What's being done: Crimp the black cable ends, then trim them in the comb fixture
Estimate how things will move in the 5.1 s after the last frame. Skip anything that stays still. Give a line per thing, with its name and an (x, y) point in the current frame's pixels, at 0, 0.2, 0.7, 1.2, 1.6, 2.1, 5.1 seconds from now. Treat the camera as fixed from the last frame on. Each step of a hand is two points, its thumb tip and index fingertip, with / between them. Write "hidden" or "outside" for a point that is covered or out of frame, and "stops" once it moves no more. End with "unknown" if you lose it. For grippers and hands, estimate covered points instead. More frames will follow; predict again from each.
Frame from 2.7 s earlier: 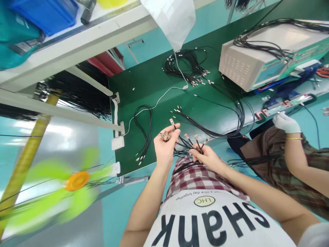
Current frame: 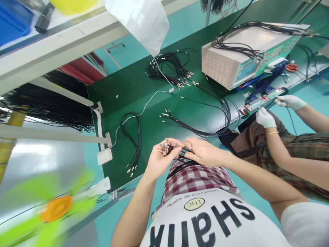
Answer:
large bundle of black cables with metal terminals: (179, 155) (177, 156) (178, 154) (186, 155) (190, 153) (183, 154) (172, 163)
small looped bundle of black cables: (134, 137) (134, 137) (134, 137) (134, 137) (134, 137) (134, 137) (118, 137)
left hand: (181, 148)/(182, 146) (183, 147)/(183, 139) (171, 142)/(171, 128) (184, 146)/(187, 146) (192, 147)/(189, 143) (187, 147)/(184, 148) (126, 137)/(128, 136)
right hand: (185, 157)/(182, 154) (183, 158)/(183, 162) (182, 162)/(182, 163) (180, 161)/(190, 161) (184, 160)/(181, 154) (180, 162)/(179, 150) (179, 151)/(181, 151)

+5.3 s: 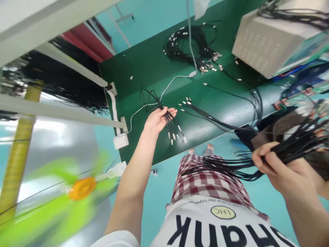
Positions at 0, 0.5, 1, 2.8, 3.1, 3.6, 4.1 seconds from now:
large bundle of black cables with metal terminals: (249, 165) (307, 164) (317, 166) outside outside outside outside
small looped bundle of black cables: (160, 108) (194, 88) (190, 90) hidden (161, 116) stops
left hand: (168, 109)/(168, 109) (217, 92)/(216, 93) (218, 95)/(215, 96) unknown
right hand: (265, 154)/(262, 153) outside/(320, 156) outside/(328, 157) outside outside outside outside

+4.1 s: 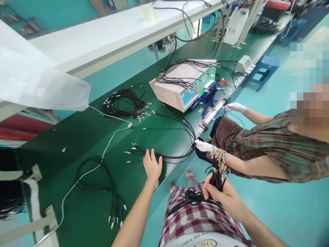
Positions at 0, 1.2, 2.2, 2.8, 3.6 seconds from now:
large bundle of black cables with metal terminals: (207, 192) outside hidden hidden hidden
left hand: (163, 159)/(155, 151) outside unknown
right hand: (206, 183)/(205, 190) outside unknown

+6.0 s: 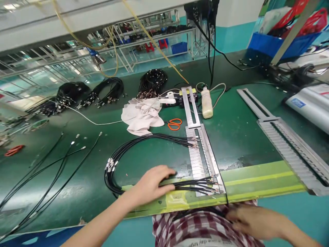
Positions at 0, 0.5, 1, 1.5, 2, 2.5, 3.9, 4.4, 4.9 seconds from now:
large bundle of black cables with metal terminals: (114, 166) (120, 155) (135, 142) (141, 139) (143, 139) (144, 140) (149, 140) stops
left hand: (172, 183)/(176, 173) (181, 139)/(180, 139) (184, 134)/(186, 135) (182, 130)/(183, 130) (184, 132)/(185, 131) (183, 135)/(188, 134) (183, 136)/(188, 133) (182, 136)/(190, 133) (184, 137)/(190, 135)
right hand: (234, 227)/(229, 227) (200, 126)/(197, 121) (203, 124)/(200, 119) (203, 124)/(200, 119) (202, 125)/(200, 120) stops

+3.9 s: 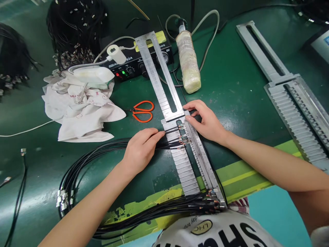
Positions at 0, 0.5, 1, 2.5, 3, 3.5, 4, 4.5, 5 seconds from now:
large bundle of black cables with metal terminals: (67, 198) (72, 194) (75, 192) (22, 232) (19, 242) outside (55, 216) (82, 202) (103, 191)
left hand: (156, 140)/(164, 134) (155, 140)/(168, 132) (160, 141)/(170, 134) (177, 144)/(180, 138) unknown
right hand: (189, 118)/(183, 109) (189, 118)/(183, 110) (189, 118)/(183, 111) (172, 123)/(170, 115) unknown

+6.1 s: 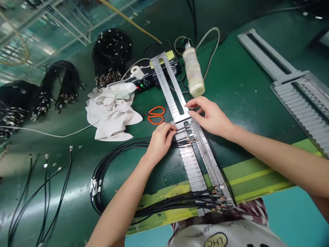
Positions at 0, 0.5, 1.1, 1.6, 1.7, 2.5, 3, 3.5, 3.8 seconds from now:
large bundle of black cables with metal terminals: (98, 185) (82, 200) (83, 203) (83, 210) (84, 211) (97, 198) (105, 184) (103, 175) (105, 173)
orange-handled scissors: (155, 115) (145, 113) (211, 130) (214, 135) (213, 137) (202, 137) (203, 134) (213, 127) (214, 126)
left hand: (175, 131)/(177, 131) (165, 140)/(169, 138) (169, 158)/(176, 151) (175, 163)/(178, 159) (175, 163)/(178, 160) (180, 155)/(181, 152) (178, 146)/(180, 144) (176, 140)/(177, 139) (176, 132)/(180, 128)
right hand: (190, 112)/(184, 107) (146, 113)/(146, 111) (192, 152)/(203, 140) (197, 156)/(207, 147) (197, 160)/(206, 148) (191, 159)/(199, 146) (191, 151)/(199, 138) (200, 134)/(207, 129) (200, 133)/(207, 127)

